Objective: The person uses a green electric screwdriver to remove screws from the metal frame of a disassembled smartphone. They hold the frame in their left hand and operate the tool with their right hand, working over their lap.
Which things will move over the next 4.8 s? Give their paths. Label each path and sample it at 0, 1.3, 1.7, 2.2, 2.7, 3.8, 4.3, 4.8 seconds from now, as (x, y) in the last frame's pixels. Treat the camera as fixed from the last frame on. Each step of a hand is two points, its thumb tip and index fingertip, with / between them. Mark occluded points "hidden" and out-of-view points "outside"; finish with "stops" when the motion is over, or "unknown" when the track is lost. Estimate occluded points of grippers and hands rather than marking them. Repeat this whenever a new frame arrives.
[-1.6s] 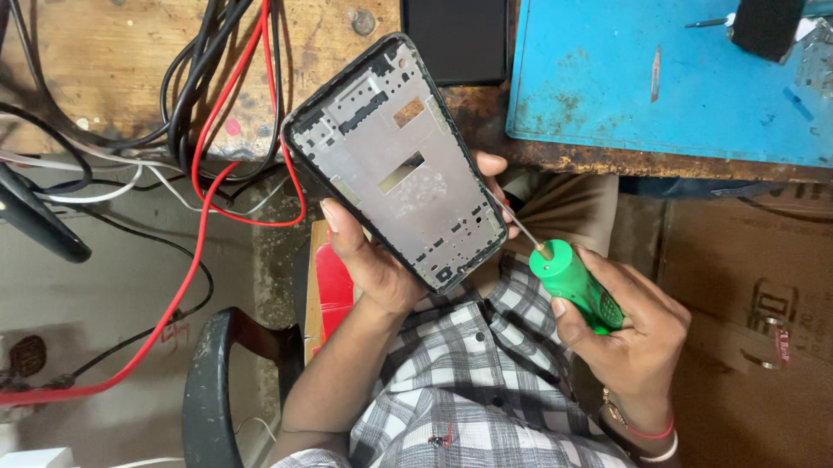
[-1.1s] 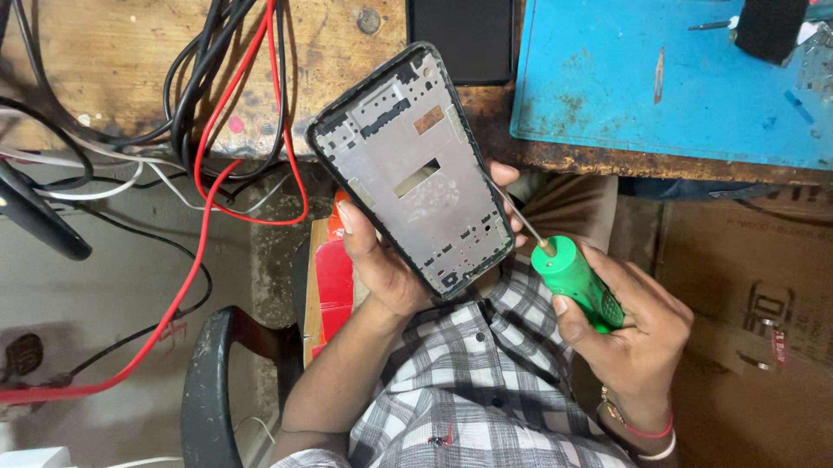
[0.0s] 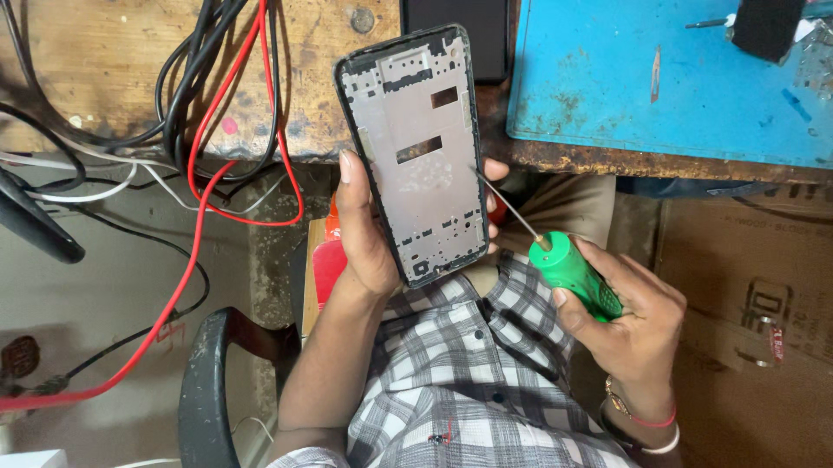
smartphone metal frame: (416, 156) (423, 184) (417, 170) (423, 167) stops
green electric screwdriver: (569, 270) (565, 272) (559, 283) (558, 265) (558, 261) (554, 255) (551, 252) (549, 249)
left hand: (333, 156)/(468, 146) (348, 197)/(461, 137) (337, 193)/(465, 133) (331, 171)/(465, 133) (332, 166)/(473, 135) (333, 171)/(474, 136) (339, 170)/(476, 136) (341, 167)/(476, 136)
right hand: (557, 287)/(581, 238) (553, 287)/(578, 241) (550, 304)/(573, 253) (548, 283)/(572, 237) (547, 278)/(571, 231) (542, 274)/(567, 227) stops

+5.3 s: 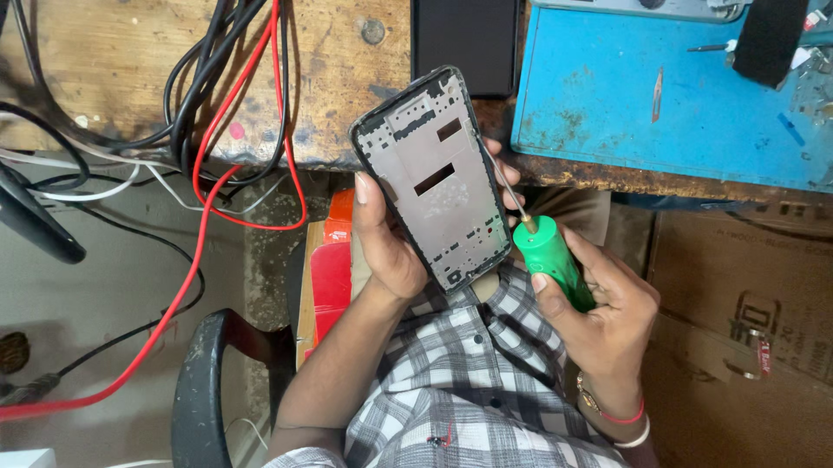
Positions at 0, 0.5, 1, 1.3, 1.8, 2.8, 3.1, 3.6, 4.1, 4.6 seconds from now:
smartphone metal frame: (433, 179) (436, 183) (436, 186) (428, 189) (427, 186) (424, 179) (429, 182) (401, 182) stops
green electric screwdriver: (548, 256) (549, 251) (561, 235) (637, 251) (683, 403) (702, 268) (732, 281) (576, 305) (574, 297) (583, 295)
left hand: (346, 176)/(485, 151) (355, 178)/(480, 148) (356, 182)/(473, 144) (339, 181)/(479, 157) (339, 174)/(481, 156) (334, 163)/(480, 147) (338, 167)/(484, 148) (301, 193)/(447, 142) (297, 210)/(446, 144) (300, 200)/(457, 153)
right hand: (539, 274)/(568, 228) (539, 270)/(569, 223) (555, 256)/(586, 210) (632, 274)/(649, 226) (679, 441)/(709, 398) (695, 281)/(680, 244) (717, 287)/(713, 239) (562, 319)/(586, 272) (556, 309)/(585, 266) (570, 310)/(596, 266)

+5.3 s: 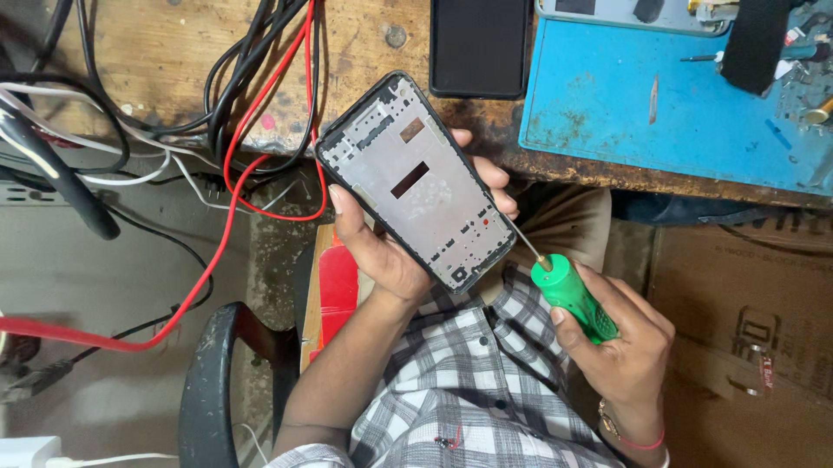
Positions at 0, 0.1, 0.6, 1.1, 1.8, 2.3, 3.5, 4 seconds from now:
smartphone metal frame: (415, 181) (414, 180) (419, 183) (425, 186) (440, 194) (458, 209) (479, 221) (492, 229)
green electric screwdriver: (570, 292) (569, 292) (564, 290) (563, 286) (578, 289) (584, 276) (588, 273) (638, 267)
left hand: (323, 193)/(459, 145) (323, 193)/(457, 143) (330, 199)/(460, 150) (335, 197)/(469, 148) (360, 197)/(494, 166) (393, 210)/(510, 182) (422, 224)/(522, 196) (435, 215)/(540, 216)
right hand: (552, 306)/(577, 262) (552, 306)/(575, 262) (551, 303)/(573, 260) (548, 300)/(573, 257) (566, 300)/(590, 255) (574, 295)/(599, 252) (580, 291)/(608, 248) (619, 281)/(659, 234)

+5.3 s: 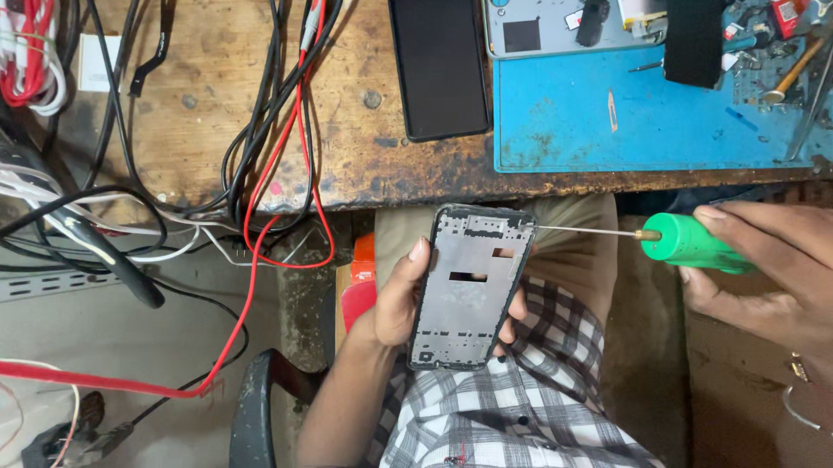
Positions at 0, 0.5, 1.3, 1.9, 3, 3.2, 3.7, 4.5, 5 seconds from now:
smartphone metal frame: (471, 285) (461, 292) (454, 290) (464, 300) (455, 304) (453, 302) (459, 306) (476, 321) (416, 181)
green electric screwdriver: (690, 243) (698, 234) (697, 231) (689, 234) (679, 257) (664, 264) (656, 255) (588, 244) (546, 248)
left hand: (413, 238)/(512, 260) (420, 247)/(507, 274) (412, 246)/(499, 272) (426, 257)/(506, 284) (395, 251)/(507, 273) (391, 252)/(505, 265) (411, 257)/(506, 287) (461, 263)/(515, 317) (379, 264)/(458, 142)
right hand: (688, 257)/(706, 211) (698, 257)/(705, 205) (696, 255)/(706, 198) (689, 260)/(693, 201) (671, 278)/(687, 217) (655, 286)/(673, 227) (655, 289)/(661, 226) (546, 283)/(561, 247) (516, 239)/(534, 218)

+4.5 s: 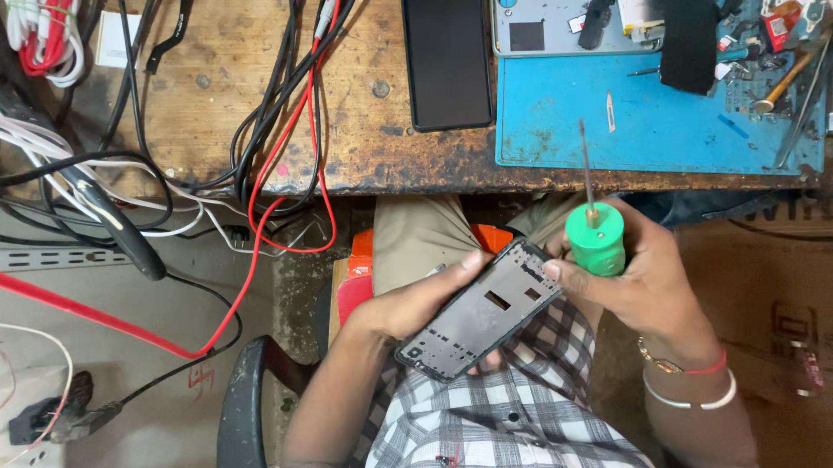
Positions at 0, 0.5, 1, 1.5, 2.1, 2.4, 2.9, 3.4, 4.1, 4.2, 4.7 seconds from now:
smartphone metal frame: (482, 308) (433, 165) (375, 126) (361, 135) (366, 136) (350, 257) (358, 270) (352, 281) (329, 221) (327, 172) (351, 153)
green electric screwdriver: (596, 237) (557, 238) (576, 288) (564, 285) (569, 288) (566, 301) (521, 330) (521, 328) (549, 302) (562, 297) (569, 295)
left hand: (472, 250)/(519, 307) (398, 242)/(477, 129) (324, 194)/(435, 115) (317, 204)/(411, 124) (318, 212)/(425, 131) (354, 329)/(386, 173) (402, 234)/(394, 188) (373, 216)/(415, 193) (310, 298)/(396, 173) (288, 260)/(396, 153) (295, 212)/(402, 146)
right hand: (553, 273)/(569, 239) (528, 228)/(546, 209) (571, 310)/(594, 259) (554, 302)/(573, 256) (559, 305)/(579, 258) (565, 317)/(578, 273) (522, 348)/(529, 294) (521, 348)/(529, 294) (535, 320)/(556, 268) (547, 314)/(570, 267) (554, 310)/(577, 264)

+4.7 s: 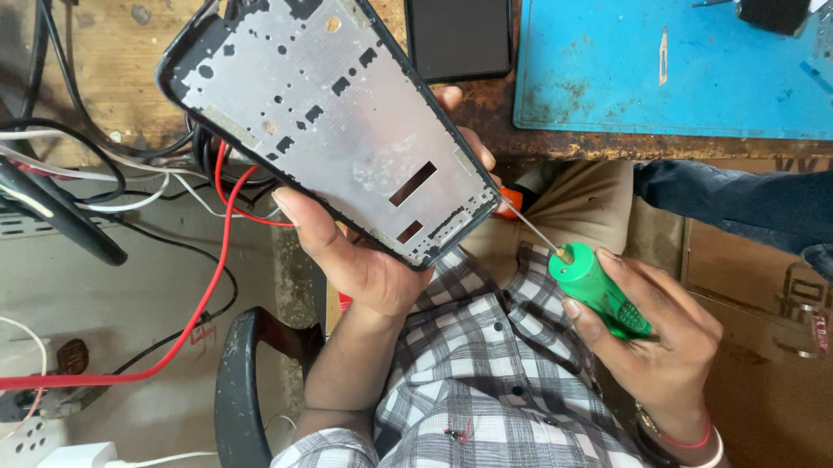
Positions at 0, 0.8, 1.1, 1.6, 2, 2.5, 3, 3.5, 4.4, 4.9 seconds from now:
smartphone metal frame: (336, 124) (344, 120) (360, 129) (403, 141) (436, 150) (451, 156) (457, 165) (464, 173) (477, 195) (492, 255)
green electric screwdriver: (595, 287) (594, 288) (593, 286) (594, 282) (602, 276) (576, 270) (573, 263) (581, 258) (636, 238) (756, 217)
left hand: (266, 207)/(402, 110) (271, 190)/(425, 110) (284, 189)/(411, 102) (326, 202)/(466, 127) (358, 217)/(493, 139) (407, 243)/(463, 198) (414, 254)/(511, 217) (417, 260)/(523, 230) (408, 256)/(526, 227) (424, 239)/(516, 256)
right hand: (575, 302)/(607, 252) (573, 306)/(610, 251) (573, 304)/(609, 251) (576, 299)/(612, 243) (583, 294)/(624, 238) (558, 288)/(600, 226) (557, 284)/(600, 221) (559, 278)/(603, 205) (609, 254)/(661, 196) (747, 252)/(790, 205)

